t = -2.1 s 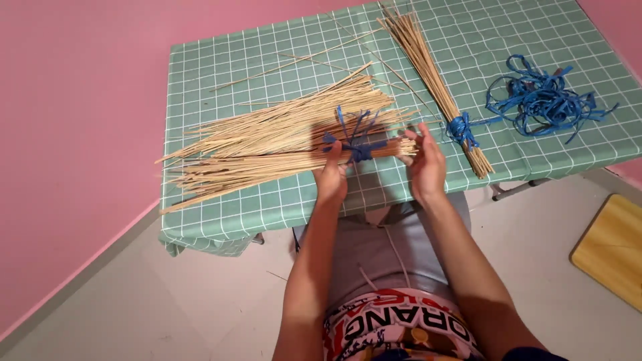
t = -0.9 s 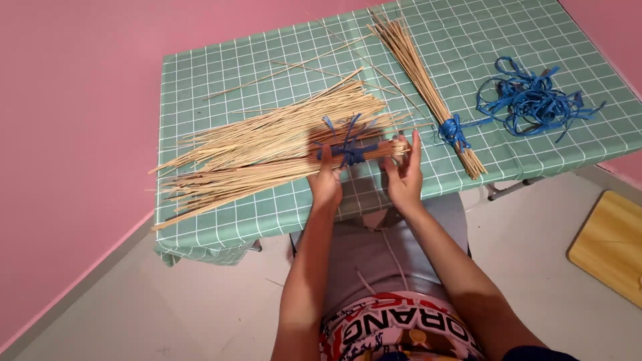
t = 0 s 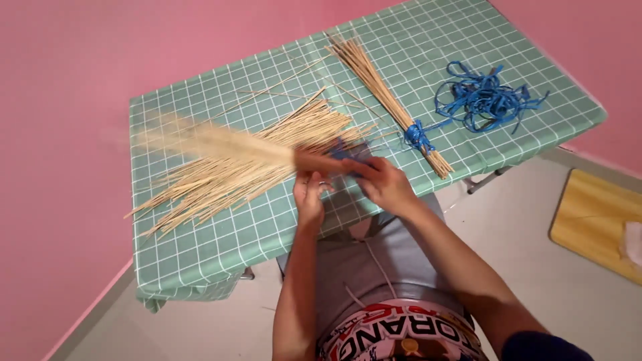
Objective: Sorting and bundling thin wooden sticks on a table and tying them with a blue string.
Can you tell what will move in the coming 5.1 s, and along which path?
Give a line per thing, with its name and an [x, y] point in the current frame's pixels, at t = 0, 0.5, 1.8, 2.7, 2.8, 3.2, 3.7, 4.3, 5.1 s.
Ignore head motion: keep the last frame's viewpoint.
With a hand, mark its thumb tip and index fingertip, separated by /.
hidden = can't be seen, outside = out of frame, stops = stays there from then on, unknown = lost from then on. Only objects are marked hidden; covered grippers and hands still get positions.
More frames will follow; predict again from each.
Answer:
stick bundle tied with blue string: [263, 151] [386, 107] [386, 116] stops
handful of untied thin wooden sticks: hidden hidden hidden [251, 164] [248, 165] [256, 177] [281, 168] [279, 177] [275, 181]
left hand: [316, 172]/[315, 164] [317, 172]/[315, 160] [301, 175]/[317, 170] [314, 171]/[327, 174] [316, 169]/[324, 166] [279, 162]/[297, 161] [264, 168]/[280, 166] [278, 170]/[286, 170] [262, 171]/[282, 170]
right hand: [359, 180]/[350, 164] [416, 164]/[409, 142] [369, 153]/[366, 144] [323, 140]/[314, 146] [319, 141]/[311, 148] [319, 153]/[315, 155] [378, 131]/[389, 122] [355, 148]/[351, 150] [340, 162]/[344, 154]

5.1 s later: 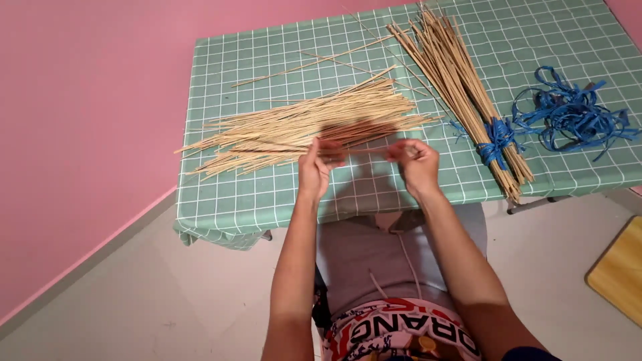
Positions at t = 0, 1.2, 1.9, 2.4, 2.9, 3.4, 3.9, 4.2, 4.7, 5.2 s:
handful of untied thin wooden sticks: [323, 151] [323, 154] [327, 154] [330, 153] [334, 154] [344, 152] [363, 145] [372, 143] stops
left hand: [313, 138]/[332, 142] [280, 144]/[309, 154] [295, 140]/[323, 151] [287, 141]/[318, 156] [319, 143]/[333, 155] [316, 143]/[335, 152] [306, 139]/[320, 138] [305, 139]/[287, 128] [307, 139]/[292, 127] [304, 140]/[293, 132]
right hand: [392, 147]/[399, 140] [420, 114]/[416, 116] [391, 141]/[385, 137] [428, 129]/[421, 124] [451, 128]/[417, 130] [449, 128]/[421, 144] [475, 137]/[455, 145] [487, 139]/[465, 147] [490, 140]/[468, 147] [496, 140]/[472, 146]

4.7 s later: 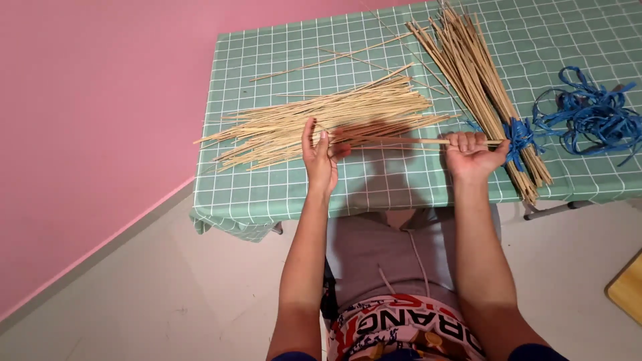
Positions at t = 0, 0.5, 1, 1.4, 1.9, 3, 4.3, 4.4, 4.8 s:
handful of untied thin wooden sticks: [386, 140] [386, 139] [392, 140] [391, 140] [391, 141] [375, 142] [360, 141] [358, 141] [347, 148]
left hand: [321, 133]/[307, 120] [318, 134]/[307, 126] [321, 133]/[313, 129] [327, 134]/[316, 127] [327, 134]/[321, 129] [287, 145]/[319, 125] [287, 141]/[319, 139] [287, 142]/[320, 138] [293, 142]/[329, 129]
right hand: [509, 139]/[486, 145] [516, 139]/[489, 144] [524, 141]/[490, 144] [530, 141]/[492, 144] [537, 141]/[494, 151] [494, 136]/[470, 145] [444, 123]/[443, 118] [445, 122]/[443, 118] [464, 107]/[461, 101]

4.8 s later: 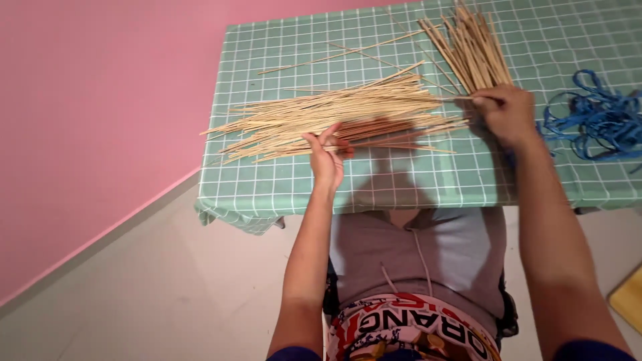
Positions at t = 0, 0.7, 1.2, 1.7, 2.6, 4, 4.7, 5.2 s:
left hand: [302, 135]/[338, 122] [305, 131]/[339, 135] [306, 127]/[336, 139] [303, 129]/[338, 129] [307, 128]/[342, 124] [309, 125]/[335, 142] [304, 127]/[329, 149] [304, 130]/[329, 150]
right hand: [477, 104]/[474, 97] [455, 125]/[455, 116] [467, 120]/[473, 120] [456, 145]/[455, 144] [559, 105]/[566, 112] [485, 128]/[488, 118] [456, 115]/[458, 103] [445, 116]/[444, 113]

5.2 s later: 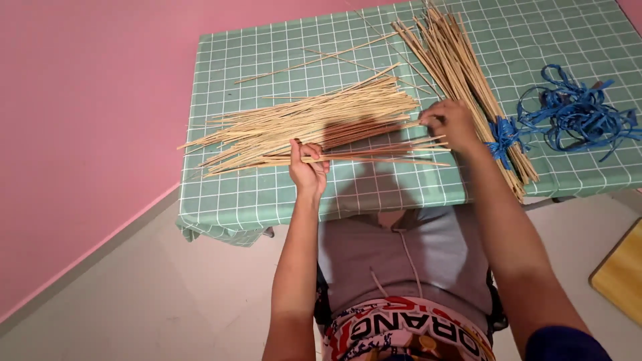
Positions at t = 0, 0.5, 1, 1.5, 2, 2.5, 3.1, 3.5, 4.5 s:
handful of untied thin wooden sticks: [336, 156] [333, 155] [334, 150] [339, 144] [324, 149] [327, 151] [330, 153] [334, 152] [333, 149]
left hand: [288, 140]/[314, 158] [294, 139]/[323, 134] [300, 136]/[323, 137] [291, 133]/[317, 142] [287, 136]/[314, 148] [293, 132]/[319, 145] [298, 137]/[323, 149] [300, 137]/[328, 140] [296, 137]/[318, 125]
right hand: [426, 118]/[424, 115] [459, 105]/[456, 99] [434, 139]/[429, 130] [457, 125]/[460, 113] [453, 104]/[447, 105] [405, 120]/[406, 108] [452, 97]/[452, 93] [474, 91]/[473, 86] [477, 115]/[479, 115]

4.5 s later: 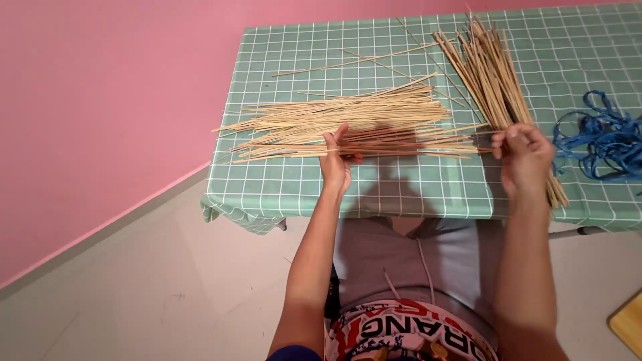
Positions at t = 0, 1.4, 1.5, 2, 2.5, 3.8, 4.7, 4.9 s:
left hand: [324, 134]/[346, 124] [322, 133]/[350, 134] [323, 133]/[349, 138] [322, 132]/[349, 140] [321, 131]/[348, 140] [329, 132]/[351, 127] [318, 131]/[340, 144] [319, 132]/[342, 137]
right hand: [509, 131]/[512, 131] [510, 152]/[511, 149] [502, 152]/[504, 146] [477, 146]/[475, 135] [470, 148]/[476, 131] [472, 141]/[467, 138] [480, 147]/[481, 135] [469, 154]/[470, 149]

